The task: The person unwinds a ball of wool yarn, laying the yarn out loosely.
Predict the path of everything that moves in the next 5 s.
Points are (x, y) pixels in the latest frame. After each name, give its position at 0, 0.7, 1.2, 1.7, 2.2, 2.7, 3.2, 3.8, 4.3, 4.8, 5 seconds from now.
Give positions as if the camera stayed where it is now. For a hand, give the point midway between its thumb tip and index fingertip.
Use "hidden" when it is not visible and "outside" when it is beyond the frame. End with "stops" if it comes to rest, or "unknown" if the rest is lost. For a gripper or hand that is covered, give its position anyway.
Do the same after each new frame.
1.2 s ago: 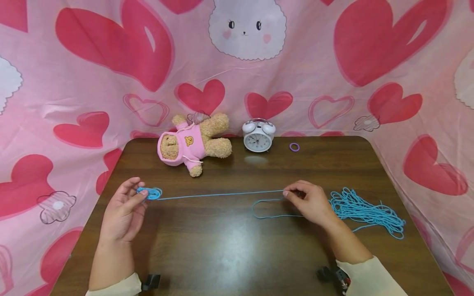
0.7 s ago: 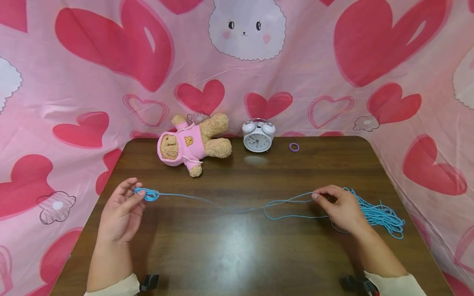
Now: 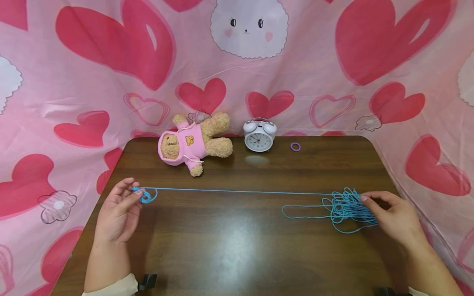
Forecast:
blue wool yarn: (350, 210) (353, 210) (353, 210) (354, 211) (354, 211) (354, 211) (346, 208) (361, 212) (359, 212) stops
left hand: (134, 187) (132, 187) (128, 187) (122, 187) (126, 186) (126, 185) (127, 186) (130, 185) stops
right hand: (367, 199) (392, 209) (408, 215) (409, 219) (410, 219) (410, 212) (359, 193) (301, 188) (260, 196) (229, 205) (220, 209)

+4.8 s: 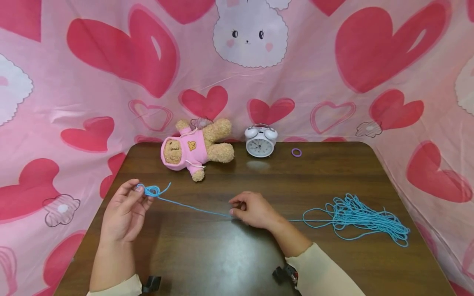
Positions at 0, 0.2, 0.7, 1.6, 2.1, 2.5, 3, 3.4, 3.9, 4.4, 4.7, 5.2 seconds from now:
blue wool yarn: (358, 217) (357, 217) (357, 217) (356, 217) (356, 216) (356, 217) (361, 217) (328, 212) (344, 215) (355, 216) stops
left hand: (137, 186) (136, 187) (134, 187) (136, 187) (134, 187) (132, 187) (130, 188) (129, 188) (128, 188) (123, 189) stops
right hand: (230, 209) (221, 213) (210, 215) (236, 206) (252, 204) (273, 201) (300, 200) (323, 202) (350, 207) (387, 214) (403, 218) (406, 221)

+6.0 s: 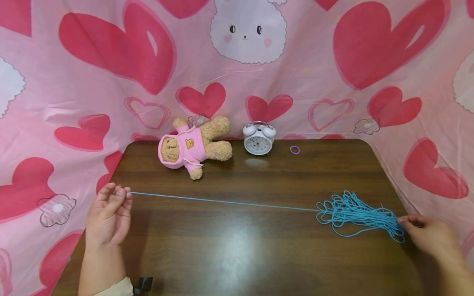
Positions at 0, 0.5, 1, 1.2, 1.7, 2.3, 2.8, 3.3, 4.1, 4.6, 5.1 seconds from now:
blue wool yarn: (355, 214) (356, 214) (355, 214) (350, 214) (366, 217) (357, 215) (357, 214) (357, 214) (357, 215) (359, 215) (372, 216)
left hand: (114, 190) (120, 188) (122, 188) (124, 188) (127, 189) (133, 186) (135, 185) (132, 186) (136, 190) (172, 196) (206, 204)
right hand: (407, 221) (405, 219) (389, 207) (370, 201) (315, 192) (258, 199) (222, 208) (210, 216) (235, 201) (265, 196) (299, 193)

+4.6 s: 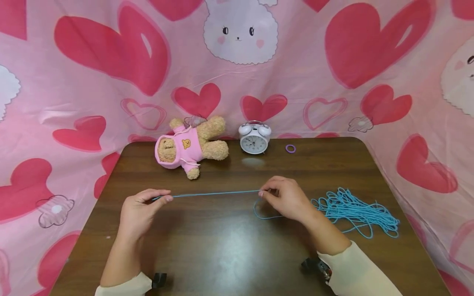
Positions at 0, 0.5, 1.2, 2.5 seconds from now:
blue wool yarn: (351, 211) (363, 212) (343, 209) (350, 211)
left hand: (169, 196) (203, 203) (253, 199) (299, 212)
right hand: (260, 194) (293, 191) (358, 196) (395, 213)

